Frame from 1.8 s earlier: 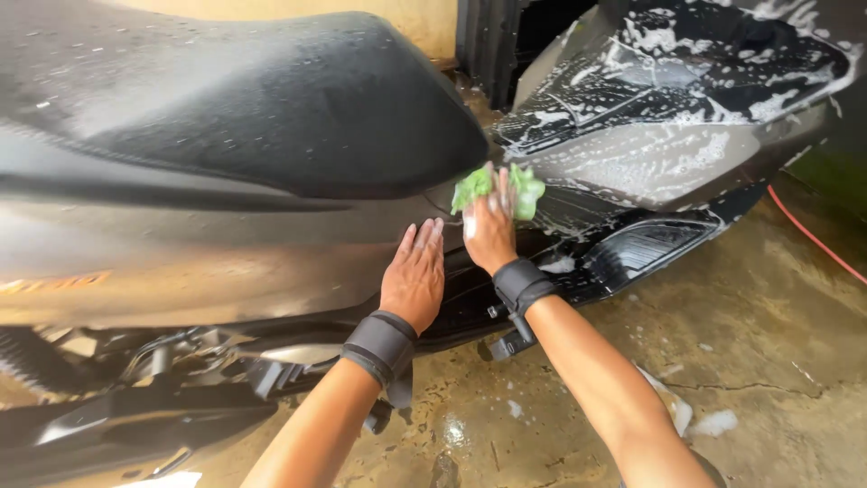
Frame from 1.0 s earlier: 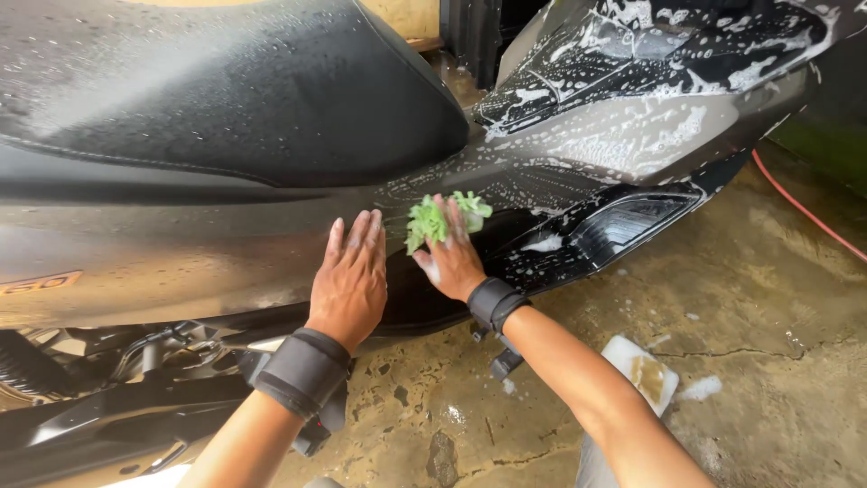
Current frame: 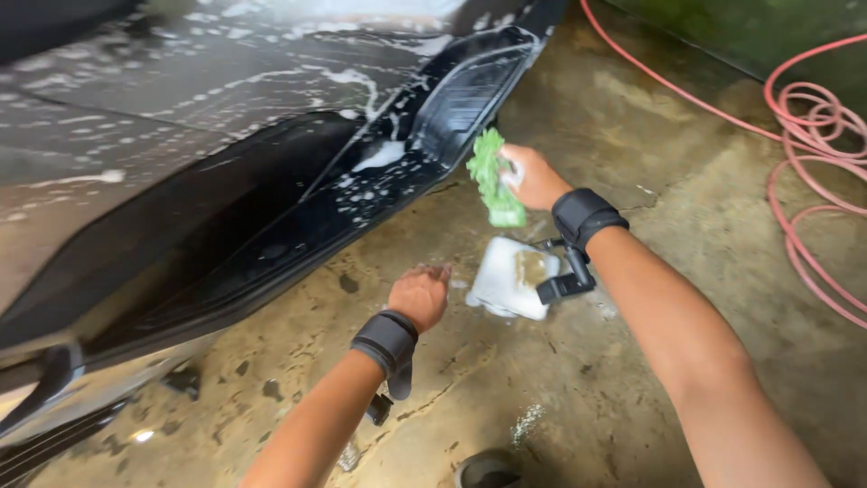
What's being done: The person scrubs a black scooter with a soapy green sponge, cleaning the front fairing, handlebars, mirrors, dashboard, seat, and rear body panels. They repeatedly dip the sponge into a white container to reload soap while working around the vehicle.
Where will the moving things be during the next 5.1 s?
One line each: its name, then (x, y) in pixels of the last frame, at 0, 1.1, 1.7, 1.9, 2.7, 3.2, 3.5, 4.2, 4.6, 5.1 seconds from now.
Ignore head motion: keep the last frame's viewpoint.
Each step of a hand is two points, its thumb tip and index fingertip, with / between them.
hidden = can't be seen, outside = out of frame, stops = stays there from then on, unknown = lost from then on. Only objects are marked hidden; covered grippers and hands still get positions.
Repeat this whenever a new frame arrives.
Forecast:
green sponge mitt: (494, 179) (503, 271) (476, 293) (444, 289) outside outside (87, 198) outside outside outside
white square soap container: (513, 278) (513, 278) (485, 289) (468, 291) stops
left hand: (442, 282)/(445, 271) (480, 296)/(483, 296) (432, 319)/(434, 315) (407, 320)/(412, 307) (6, 451)/outside outside outside unknown
right hand: (502, 168)/(494, 158) (505, 274)/(502, 274) (485, 288)/(466, 279) (457, 280)/(433, 276) (40, 274)/outside (72, 306)/outside (148, 224)/(60, 186) outside outside outside

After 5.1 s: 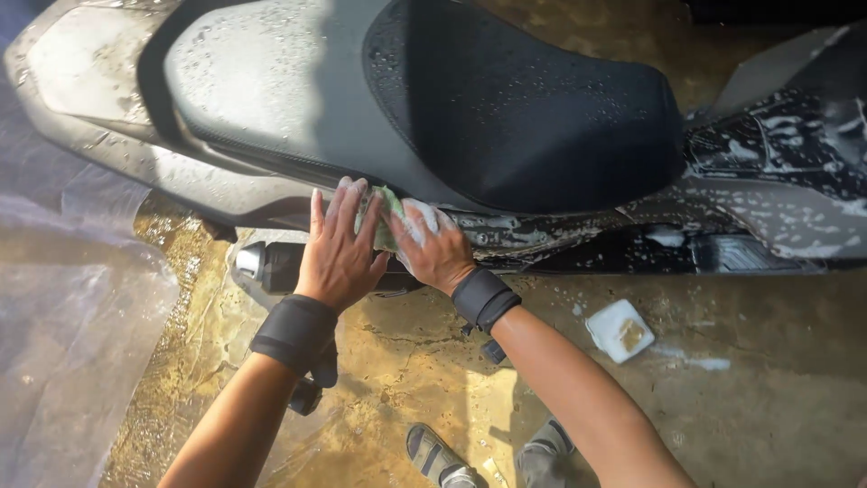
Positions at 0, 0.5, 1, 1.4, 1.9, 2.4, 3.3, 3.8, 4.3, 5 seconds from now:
green sponge mitt: (390, 217) (501, 260) (575, 256) (566, 263) (472, 271) (367, 256) (360, 242) (382, 240) (286, 186) (252, 179)
left hand: (386, 256)/(373, 193) (453, 270)/(476, 212) (460, 277)/(473, 220) (450, 279)/(472, 226) (295, 227)/(330, 203) (254, 198)/(282, 163) (214, 184)/(252, 147) (205, 185)/(229, 158) (200, 184)/(212, 157) (181, 206)/(175, 145)
right hand: (405, 236)/(388, 208) (503, 282)/(520, 251) (565, 265)/(597, 246) (530, 274)/(572, 263) (430, 258)/(461, 259) (358, 252)/(386, 253) (345, 257)/(330, 244) (374, 261)/(371, 255) (255, 210)/(278, 178) (230, 191)/(239, 166)

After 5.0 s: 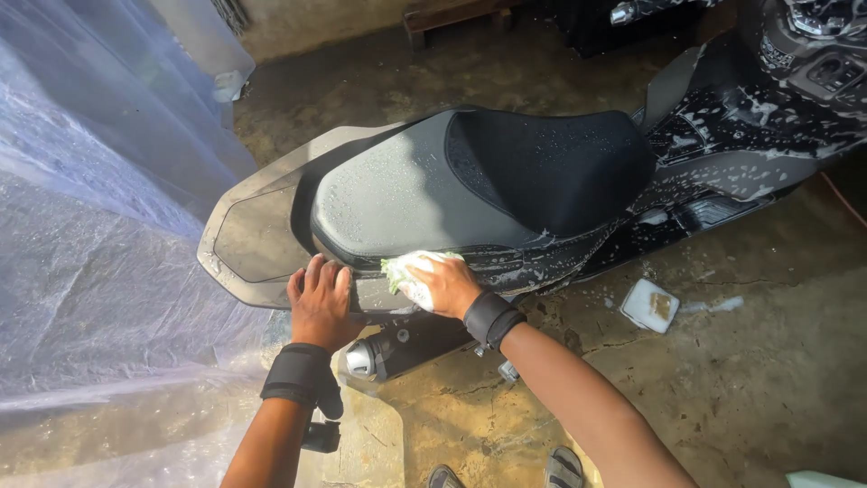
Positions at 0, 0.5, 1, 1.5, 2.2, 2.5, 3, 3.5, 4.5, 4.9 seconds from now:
green sponge mitt: (417, 271) (469, 266) (531, 275) (583, 266) (612, 242) (601, 251) (676, 300) (694, 300) (639, 323) (615, 339)
white square soap container: (650, 306) (650, 306) (650, 306) (650, 306) (650, 306) (650, 306) (650, 306) (650, 306) (650, 325) (614, 335)
left hand: (362, 315)/(348, 269) (440, 315)/(401, 267) (516, 304)/(497, 269) (541, 296)/(539, 267) (542, 293)/(545, 261) (546, 297)/(548, 261) (620, 288)/(625, 268) (655, 316)/(645, 311) (622, 342)/(622, 339) (590, 362)/(589, 354)
right hand: (405, 286)/(403, 265) (460, 286)/(462, 264) (521, 293)/(522, 272) (578, 283)/(579, 263) (601, 258)/(626, 230) (601, 274)/(600, 250) (679, 310)/(676, 292) (702, 297)/(700, 283) (638, 325)/(637, 326) (616, 333)/(612, 326)

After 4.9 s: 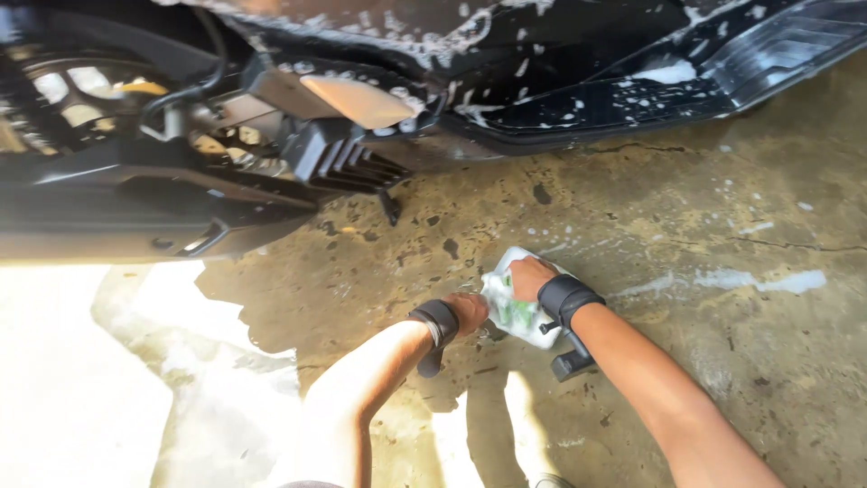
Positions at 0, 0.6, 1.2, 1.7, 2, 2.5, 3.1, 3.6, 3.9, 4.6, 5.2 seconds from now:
green sponge mitt: (515, 301) (482, 319) (351, 243) outside outside outside (141, 112) (34, 60) outside outside outside
white square soap container: (526, 298) (504, 304) (448, 290) stops
left hand: (473, 329)/(477, 317) (443, 335)/(448, 323) (358, 310)/(357, 287) (102, 295)/(86, 254) (41, 285)/(12, 228) outside outside outside outside outside outside
right hand: (515, 291)/(518, 281) (483, 313)/(471, 307) (383, 242)/(342, 243) outside (14, 39)/outside outside (164, 135)/(158, 130) (58, 94)/(34, 93) outside outside outside

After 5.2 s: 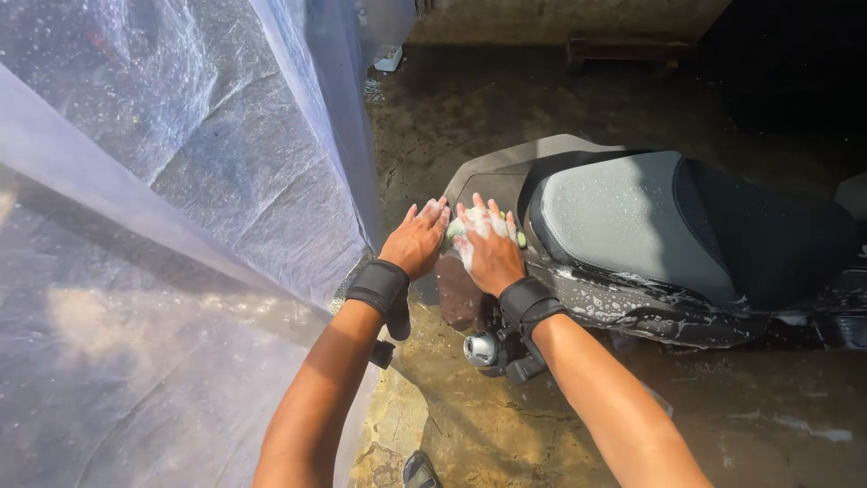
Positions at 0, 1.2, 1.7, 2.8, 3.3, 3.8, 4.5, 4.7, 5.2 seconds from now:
green sponge mitt: (482, 232) (592, 314) (524, 285) (499, 299) (527, 306) (532, 298) (562, 347) (544, 350) (599, 353)
left hand: (436, 240)/(446, 208) (491, 290)/(506, 256) (481, 276)/(496, 244) (412, 280)/(439, 246) (472, 318)/(481, 280) (503, 320)/(510, 292) (494, 338)/(502, 313) (497, 344)/(506, 319) (492, 346)/(500, 320)
right hand: (459, 243)/(458, 209) (577, 322)/(578, 291) (518, 299)/(507, 272) (496, 309)/(506, 298) (528, 327)/(520, 300) (526, 316)/(517, 295) (555, 350)/(551, 331) (538, 350)/(535, 338) (596, 361)/(599, 355)

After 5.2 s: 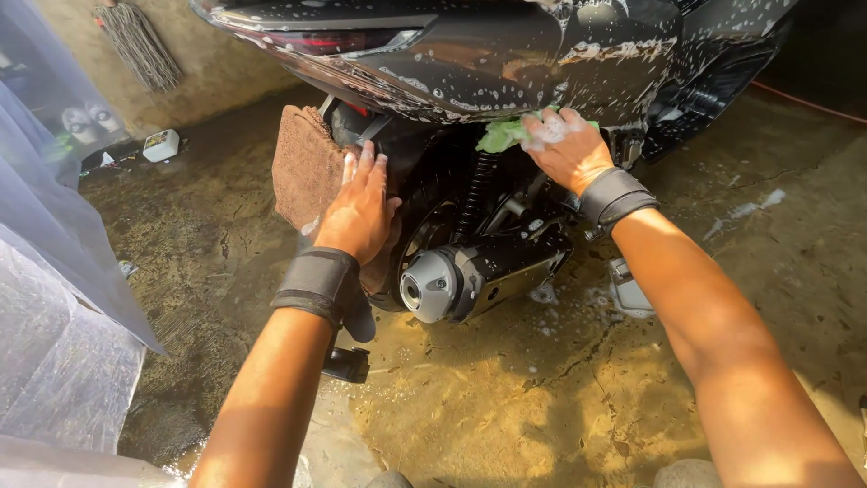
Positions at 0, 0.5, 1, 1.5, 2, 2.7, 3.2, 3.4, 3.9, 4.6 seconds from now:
green sponge mitt: (526, 133) (652, 151) (644, 263) (626, 309) (616, 334) (568, 355) (582, 347) (580, 289) (420, 127) (278, 50)
white square soap container: (633, 289) (633, 289) (633, 289) (633, 289) (633, 289) (569, 374) (585, 344) stops
left hand: (394, 201)/(380, 155) (501, 198)/(501, 155) (616, 293)/(617, 276) (619, 352)/(620, 335) (609, 369)/(605, 365) (531, 402)/(524, 393) (533, 368)/(528, 358) (552, 332)/(535, 310) (436, 152)/(401, 114) (285, 69)/(250, 35)
right hand: (530, 146)/(527, 136) (670, 169)/(656, 155) (662, 270)/(645, 259) (639, 332)/(625, 310) (626, 353)/(614, 342) (573, 363)/(562, 347) (597, 338)/(577, 344) (592, 285)/(568, 285) (438, 147)/(417, 116) outside

